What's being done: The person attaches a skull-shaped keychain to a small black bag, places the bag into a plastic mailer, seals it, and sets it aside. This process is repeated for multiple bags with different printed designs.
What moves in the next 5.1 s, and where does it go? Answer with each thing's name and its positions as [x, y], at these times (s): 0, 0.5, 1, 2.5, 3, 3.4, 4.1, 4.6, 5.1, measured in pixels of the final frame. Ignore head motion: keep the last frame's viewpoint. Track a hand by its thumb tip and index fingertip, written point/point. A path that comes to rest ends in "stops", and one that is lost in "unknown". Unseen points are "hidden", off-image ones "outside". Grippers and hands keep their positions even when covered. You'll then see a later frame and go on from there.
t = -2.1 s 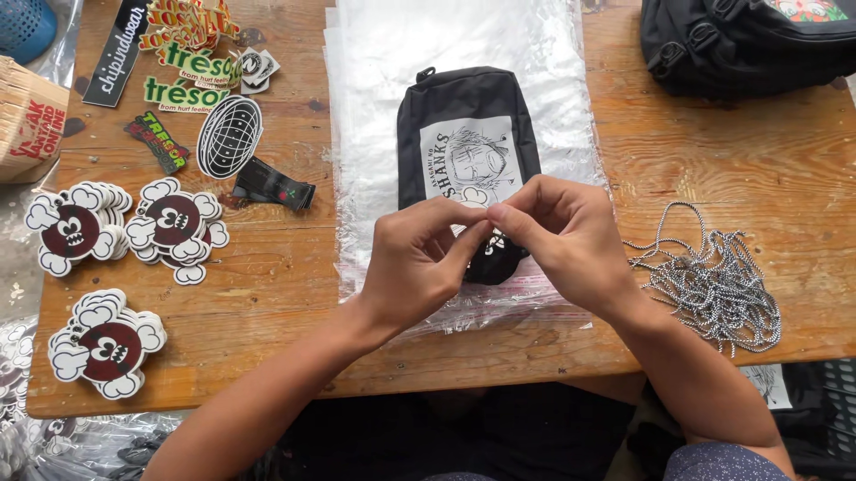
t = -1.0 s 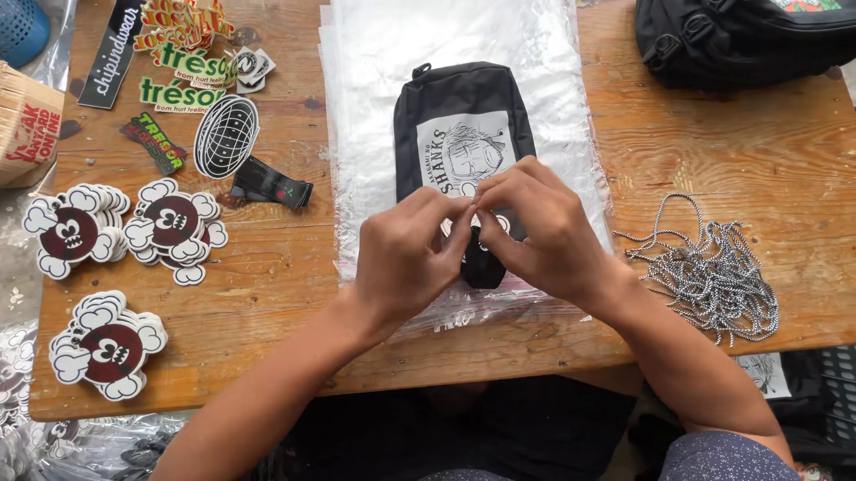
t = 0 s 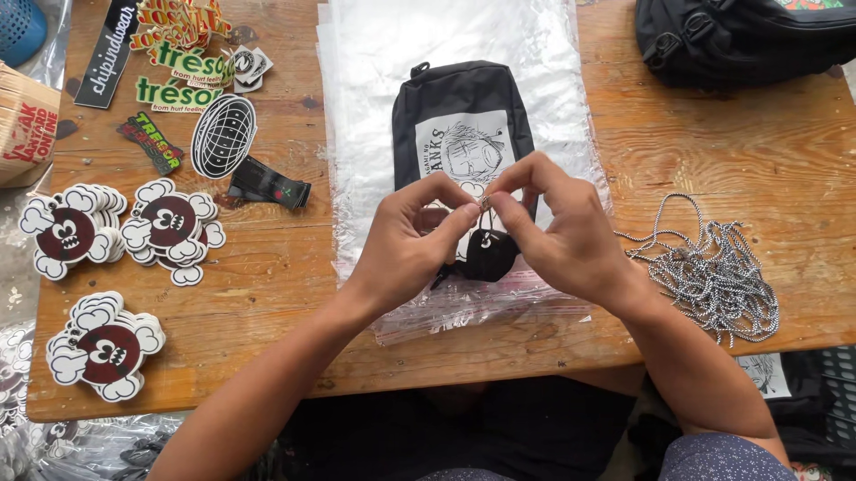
black pouch with Shanks print: [463, 160] [463, 160] [463, 160] [459, 174] [456, 173] [454, 179] [458, 176] [462, 174] [523, 206]
skull and crossbones tag: [463, 220] [464, 214] [472, 202] [469, 233] [459, 229] [454, 235] [463, 224] [482, 203] [556, 233]
black-and-white string: [486, 224] [485, 211] [486, 215] [481, 262] hidden hidden hidden [483, 256] [546, 319]
left hand: [473, 208]/[481, 207] [475, 202]/[476, 203] [465, 207]/[471, 206] [442, 238]/[443, 234] [432, 237]/[428, 226] [410, 196]/[397, 181] [412, 180]/[383, 181] [454, 185]/[425, 178] [529, 245]/[507, 235]
right hand: [496, 196]/[493, 192] [496, 197]/[493, 191] [495, 194]/[486, 197] [512, 314]/[513, 334] [470, 242]/[498, 243] [435, 248]/[458, 222] [423, 254]/[477, 219] [494, 194]/[540, 163] [592, 267]/[587, 214]

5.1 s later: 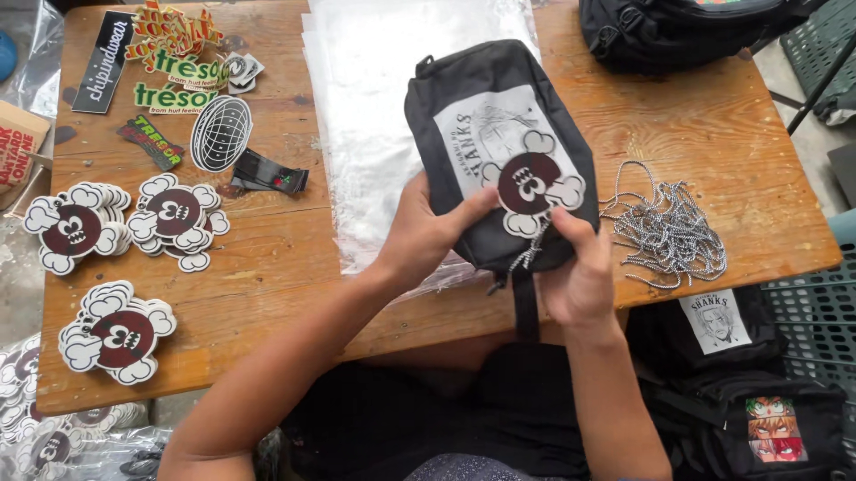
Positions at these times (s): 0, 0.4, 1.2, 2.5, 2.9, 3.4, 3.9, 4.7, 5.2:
black pouch with Shanks print: [500, 154] [556, 163] [593, 219] [572, 230] [531, 187] [504, 132] [483, 119] stops
skull and crossbones tag: [530, 183] [587, 212] [633, 244] [606, 245] [561, 206] [533, 150] [501, 124] [500, 137] [500, 137]
black-and-white string: [528, 251] [583, 284] [658, 298] [629, 306] [575, 270] hidden hidden hidden hidden
clear plastic mailer: [428, 134] [428, 134] [453, 145] [472, 133] [467, 121] [508, 139] [481, 141] [470, 141] [471, 138]
left hand: [509, 180]/[489, 178] [552, 204]/[534, 217] [454, 220]/[439, 216] [504, 191]/[499, 189] [504, 169]/[502, 161] [554, 227]/[555, 227] [490, 281]/[458, 235] [390, 269]/[386, 261] [467, 277]/[402, 237]
right hand: [562, 206]/[553, 166] [585, 229]/[612, 191] [640, 252]/[666, 209] [610, 258]/[629, 226] [568, 212]/[578, 191] [546, 175]/[540, 164] [561, 158]/[528, 161] [536, 203]/[524, 169] [565, 279]/[559, 281]

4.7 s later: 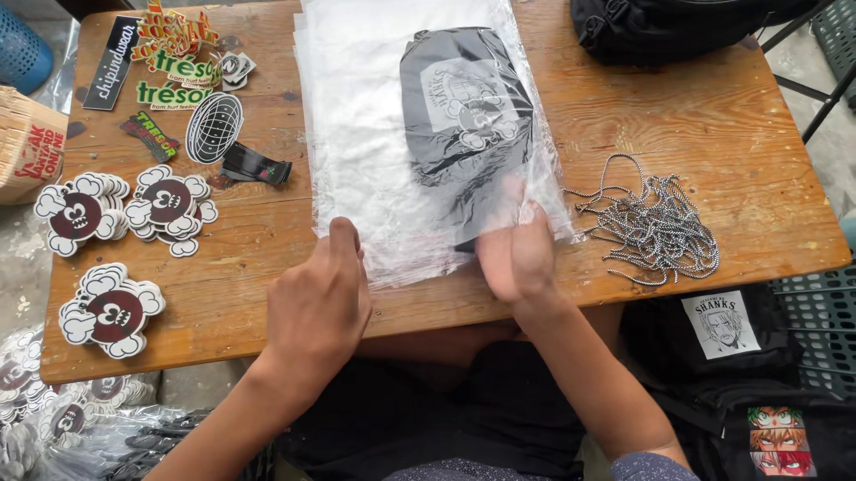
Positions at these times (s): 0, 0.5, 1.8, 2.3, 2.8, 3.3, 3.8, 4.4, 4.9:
clear plastic mailer: [431, 134] [427, 130] [421, 130] [416, 132] [402, 129] [400, 129] [427, 125] [430, 108] [416, 113]
small black sticker: [257, 164] [257, 164] [257, 164] [257, 164] [254, 164] [346, 88] [570, 199] [515, 150] [476, 114]
left hand: [352, 257]/[349, 250] [422, 266]/[362, 227] [439, 162]/[429, 116] [432, 171]/[425, 135] [428, 169]/[421, 122] [433, 164]/[416, 129] [452, 270]/[452, 226] [463, 183]/[460, 181] [463, 195]/[467, 197]
right hand: [506, 196]/[496, 163] [512, 269]/[508, 271] [441, 158]/[467, 116] [304, 163]/[315, 148] [274, 162]/[287, 157] [369, 104]/[376, 96] [595, 230]/[600, 218] [455, 236]/[461, 194] [435, 182]/[445, 134]

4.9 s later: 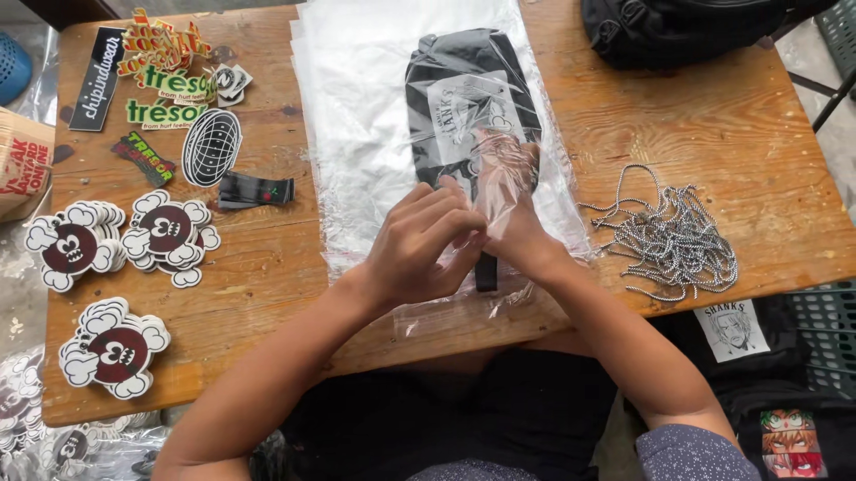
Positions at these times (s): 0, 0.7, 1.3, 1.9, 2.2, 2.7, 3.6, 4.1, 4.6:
black pouch with Shanks print: [472, 118] [472, 118] [472, 118] [472, 118] [472, 118] [472, 118] [472, 118] [472, 118] [478, 161]
clear plastic mailer: [439, 147] [443, 147] [445, 156] [449, 193] [446, 195] [441, 160] [436, 150] [436, 146] [456, 173]
left hand: [485, 227]/[491, 230] [485, 237]/[482, 236] [368, 305]/[377, 269] [367, 346]/[394, 293] [362, 329]/[403, 295] [353, 237]/[379, 244] [335, 232]/[328, 209] [417, 258]/[457, 210] [443, 230]/[416, 149]
right hand: [447, 200]/[455, 149] [452, 235]/[476, 192] [583, 260]/[591, 252] [588, 282]/[570, 265] [577, 290]/[542, 275] [570, 191]/[560, 214] [549, 180]/[559, 194] [544, 186]/[569, 165] [529, 164]/[539, 135]

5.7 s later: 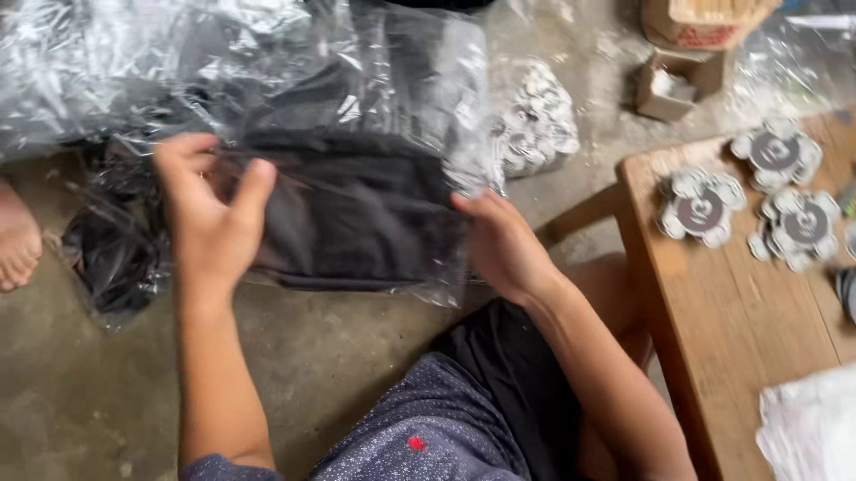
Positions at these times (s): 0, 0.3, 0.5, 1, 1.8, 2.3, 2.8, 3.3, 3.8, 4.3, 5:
black pouch with Shanks print: [341, 214] [177, 132] [254, 123] [304, 115] hidden hidden hidden hidden hidden hidden hidden
clear plastic mailer: [341, 216] [184, 139] [256, 130] [305, 121] hidden hidden hidden hidden hidden hidden hidden
left hand: [259, 165]/[207, 139] [91, 98]/[49, 104] [186, 100]/[163, 107] [259, 108]/[261, 129] [539, 209]/[570, 211] outside outside outside outside outside outside
right hand: [450, 196]/[439, 180] [251, 74]/[282, 92] [301, 74]/[329, 63] [311, 112]/[319, 76] outside outside outside outside outside outside outside

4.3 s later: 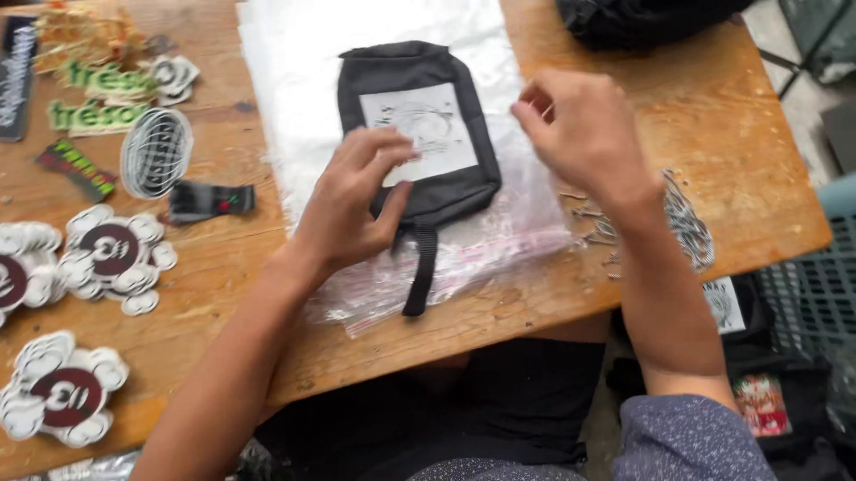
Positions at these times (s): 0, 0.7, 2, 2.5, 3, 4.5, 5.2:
black-and-white string: hidden [606, 159] [27, 91] hidden hidden [403, 147] [396, 155]
skull and crossbones tag: [110, 250] [110, 250] [110, 250] [109, 248] [110, 240] [384, 156] [389, 172]
left hand: [404, 182]/[408, 152] [431, 188]/[440, 184] [413, 219]/[402, 225] [428, 223]/[424, 200] [427, 225]/[422, 211] [382, 159]/[377, 157] [387, 167]/[385, 162]
right hand: [512, 112]/[525, 114] [621, 146]/[624, 146] [64, 119]/[66, 122] [87, 289]/[127, 231] [92, 267]/[108, 212] [408, 141]/[397, 138] [403, 162]/[402, 156]

